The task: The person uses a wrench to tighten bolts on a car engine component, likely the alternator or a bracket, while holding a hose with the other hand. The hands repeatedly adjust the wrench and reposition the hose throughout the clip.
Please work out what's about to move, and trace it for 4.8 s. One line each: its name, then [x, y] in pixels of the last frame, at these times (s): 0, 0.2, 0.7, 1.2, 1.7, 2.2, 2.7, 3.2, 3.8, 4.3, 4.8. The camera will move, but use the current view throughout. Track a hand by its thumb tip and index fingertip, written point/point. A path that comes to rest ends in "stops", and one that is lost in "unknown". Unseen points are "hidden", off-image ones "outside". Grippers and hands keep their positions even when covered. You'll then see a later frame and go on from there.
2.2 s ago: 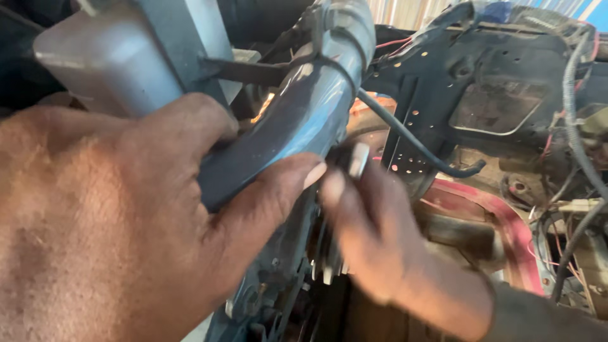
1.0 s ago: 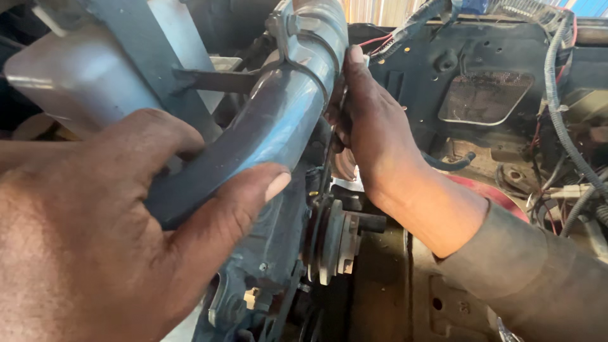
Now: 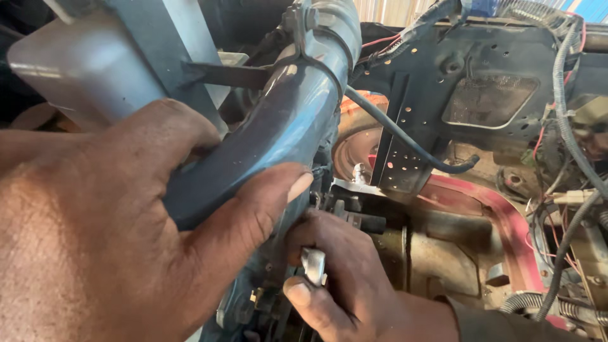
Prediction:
silver wrench: [313, 258] [304, 278] [313, 258] [352, 178] [348, 136] [342, 140] [324, 251] [352, 146] [347, 127] [337, 131] [337, 130]
left hand: [271, 183]/[218, 162] [268, 187]/[220, 159] [277, 187]/[221, 161] [268, 195]/[230, 171] [266, 199]/[225, 176] [278, 197]/[227, 171] [279, 193]/[231, 166] [269, 193]/[229, 165] [271, 198]/[223, 157] [263, 188]/[209, 159] [259, 189]/[206, 152]
right hand: [289, 295]/[295, 265] [272, 301]/[282, 261] [293, 336]/[286, 312] [389, 156]/[346, 183] [400, 66]/[358, 115] [381, 88]/[343, 139] [318, 313]/[317, 277] [409, 88]/[360, 137] [388, 46]/[362, 93] [377, 52]/[350, 97] [370, 42]/[346, 81]

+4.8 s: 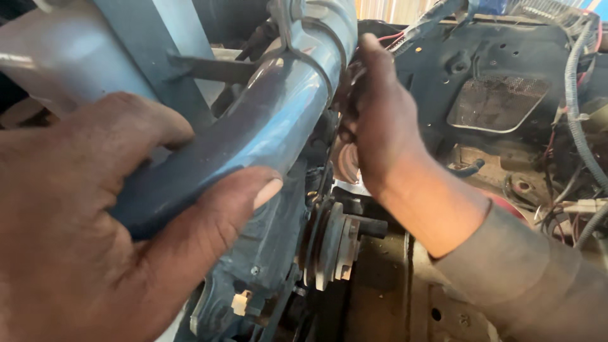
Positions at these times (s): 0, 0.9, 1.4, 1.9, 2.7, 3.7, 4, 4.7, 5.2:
silver wrench: [338, 133] [347, 132] [347, 135] [364, 144] [351, 155] [338, 154] [339, 152] [350, 141] [349, 131]
left hand: [249, 193]/[195, 153] [244, 206]/[199, 159] [245, 207]/[205, 161] [257, 200]/[205, 163] [258, 194]/[209, 160] [253, 210]/[209, 168] [239, 217]/[202, 178] [253, 209]/[212, 167] [255, 207]/[213, 165]
right hand: [374, 42]/[348, 83] [391, 52]/[363, 99] [397, 56]/[362, 104] [370, 133]/[339, 180] [329, 158]/[323, 185] [387, 87]/[350, 143] [390, 78]/[352, 141] [400, 71]/[359, 128] [398, 50]/[360, 103]

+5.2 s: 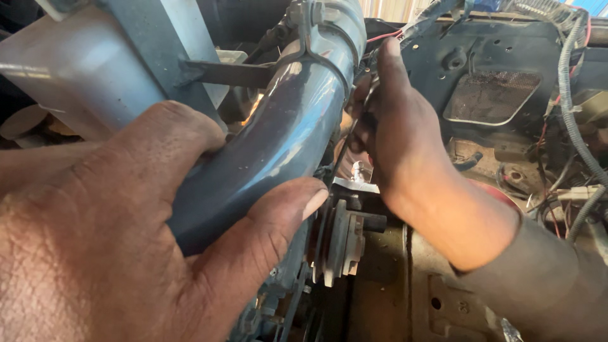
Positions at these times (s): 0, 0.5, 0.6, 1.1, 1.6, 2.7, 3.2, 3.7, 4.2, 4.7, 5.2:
silver wrench: [351, 128] [348, 138] [346, 144] [327, 257] [382, 236] [375, 164] [336, 277] [306, 241] [304, 230] [310, 221] [292, 236]
left hand: [272, 207]/[227, 167] [280, 202]/[233, 165] [282, 202]/[231, 162] [275, 196]/[224, 155] [271, 213]/[227, 166] [286, 198]/[221, 161] [291, 198]/[237, 152] [292, 266]/[262, 275] [306, 270]/[272, 291] [291, 280]/[272, 276] [277, 298]/[261, 302]
right hand: [398, 47]/[362, 100] [388, 55]/[360, 106] [388, 72]/[359, 112] outside/[326, 316] [366, 233]/[358, 239] [344, 193]/[336, 194] [318, 270]/[315, 240] [309, 259]/[301, 227] [321, 212]/[316, 194] [319, 205]/[311, 190] [309, 200]/[300, 189]

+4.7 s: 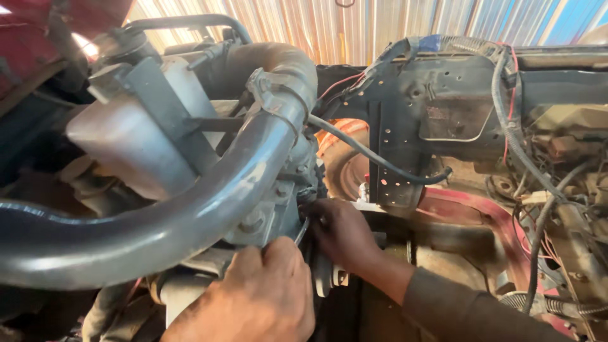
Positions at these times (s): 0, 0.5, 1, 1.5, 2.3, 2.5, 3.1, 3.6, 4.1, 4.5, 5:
silver wrench: [300, 236] [287, 250] hidden hidden [288, 239] [297, 217] hidden hidden [286, 242] [296, 226] [297, 218]
left hand: [279, 282]/[262, 279] [268, 298]/[253, 301] [287, 218]/[290, 194] [281, 194]/[275, 196] [264, 287]/[252, 282] [264, 252]/[265, 219] [322, 191]/[310, 140] [299, 183]/[294, 174] [266, 296]/[257, 286] [272, 258]/[272, 251] [297, 183]/[293, 158]
right hand: [312, 223]/[305, 210] [306, 220]/[298, 210] [311, 218]/[309, 213] [303, 215]/[300, 209] [308, 217]/[301, 210] [308, 216]/[303, 212] [311, 217]/[306, 212] [305, 214]/[298, 206] [301, 217]/[293, 207] [309, 217]/[304, 211] [306, 216]/[299, 206]

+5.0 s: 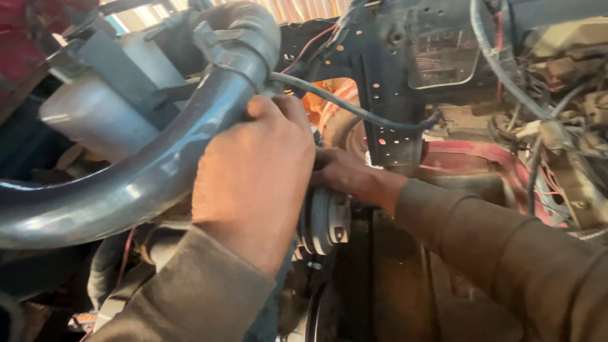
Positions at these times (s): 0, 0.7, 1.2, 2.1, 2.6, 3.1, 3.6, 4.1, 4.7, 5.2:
silver wrench: [288, 180] [289, 169] [291, 175] [296, 187] [286, 210] [292, 188] [293, 170] [284, 172] [296, 201] [292, 211]
left hand: [273, 140]/[264, 114] [253, 143]/[245, 130] [260, 156]/[251, 146] [273, 260]/[254, 241] [269, 266]/[261, 262] [260, 224]/[259, 210] [278, 161]/[262, 146] [283, 170]/[277, 158] [296, 294]/[289, 278] [277, 275]/[278, 248]
right hand: [301, 181]/[294, 172] [294, 181]/[294, 177] [296, 180]/[298, 177] [289, 248]/[270, 208] [305, 184]/[293, 167] [306, 182]/[294, 175] [300, 178]/[295, 174] [300, 179]/[300, 159] [298, 266]/[275, 234] [305, 178]/[295, 169]

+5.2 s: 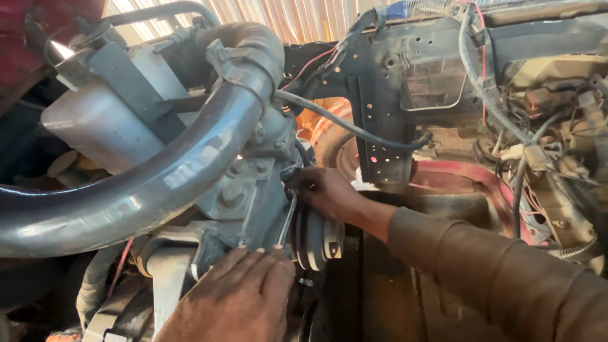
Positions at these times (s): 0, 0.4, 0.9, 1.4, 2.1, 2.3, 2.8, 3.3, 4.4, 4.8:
silver wrench: [286, 226] [283, 217] hidden hidden [295, 203] [286, 231] [291, 203] [292, 194] [289, 218] [292, 218]
left hand: [270, 291]/[272, 264] [267, 276]/[277, 239] [275, 203]/[268, 195] [256, 209]/[249, 209] [285, 276]/[268, 281] [278, 287]/[275, 278] [276, 248]/[277, 234] [287, 201]/[276, 194] [278, 285]/[261, 266] [300, 283]/[290, 263]
right hand: [299, 193]/[288, 184] [296, 197]/[287, 189] [295, 197]/[292, 192] [287, 216]/[279, 184] [286, 271]/[274, 245] [298, 194]/[296, 188] [298, 199]/[289, 192] [288, 195]/[285, 191] [281, 320]/[267, 262] [301, 298]/[282, 266]

